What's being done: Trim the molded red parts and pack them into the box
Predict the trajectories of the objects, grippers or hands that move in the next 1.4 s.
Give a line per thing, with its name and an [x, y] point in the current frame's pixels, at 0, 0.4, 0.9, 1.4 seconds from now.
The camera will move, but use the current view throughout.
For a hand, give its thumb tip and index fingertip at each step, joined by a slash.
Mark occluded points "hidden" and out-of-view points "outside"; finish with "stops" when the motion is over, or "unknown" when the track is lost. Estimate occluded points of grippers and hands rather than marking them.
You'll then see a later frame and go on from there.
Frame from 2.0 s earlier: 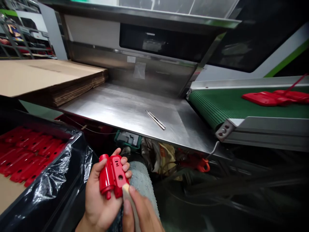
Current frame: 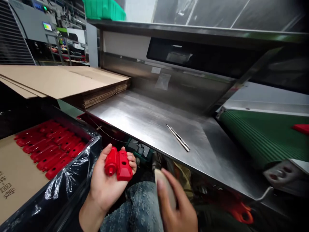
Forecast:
red molded plastic part: [119, 164] [116, 168] [117, 179] [126, 177]
cream half-round pad: [165, 189] [159, 135] stops
slim metal utility knife: [178, 138] [178, 138] [189, 134] hidden
left hand: [116, 146]/[123, 146] [112, 148]/[129, 139] [108, 152]/[134, 147] [113, 162]/[116, 149]
right hand: [160, 180]/[162, 170] [172, 128]/[176, 122] [185, 138]/[181, 137] unknown

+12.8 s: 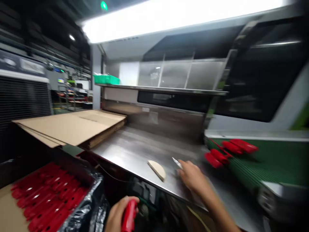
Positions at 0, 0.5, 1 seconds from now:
red molded plastic part: [129, 216] [136, 222] [143, 229]
cream half-round pad: [157, 169] [159, 192] [161, 222]
slim metal utility knife: [178, 164] [180, 169] [182, 174]

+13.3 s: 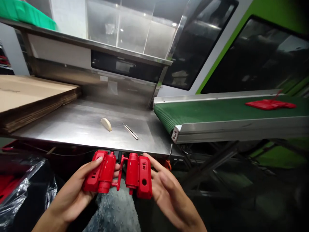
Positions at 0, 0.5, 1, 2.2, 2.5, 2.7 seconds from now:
pair of red molded parts on a sprue: [119, 174] [118, 179] [122, 176] [106, 188] [108, 186] [107, 183]
left hand: [104, 164]/[109, 159] [94, 167]/[109, 164] [95, 160]/[112, 161] [86, 180]/[96, 173] [91, 175]/[100, 171] [91, 170]/[101, 168]
right hand: [159, 171]/[148, 155] [142, 170]/[139, 160] [144, 169]/[138, 162] [131, 182]/[126, 167] [134, 175]/[128, 165] [135, 172]/[126, 166]

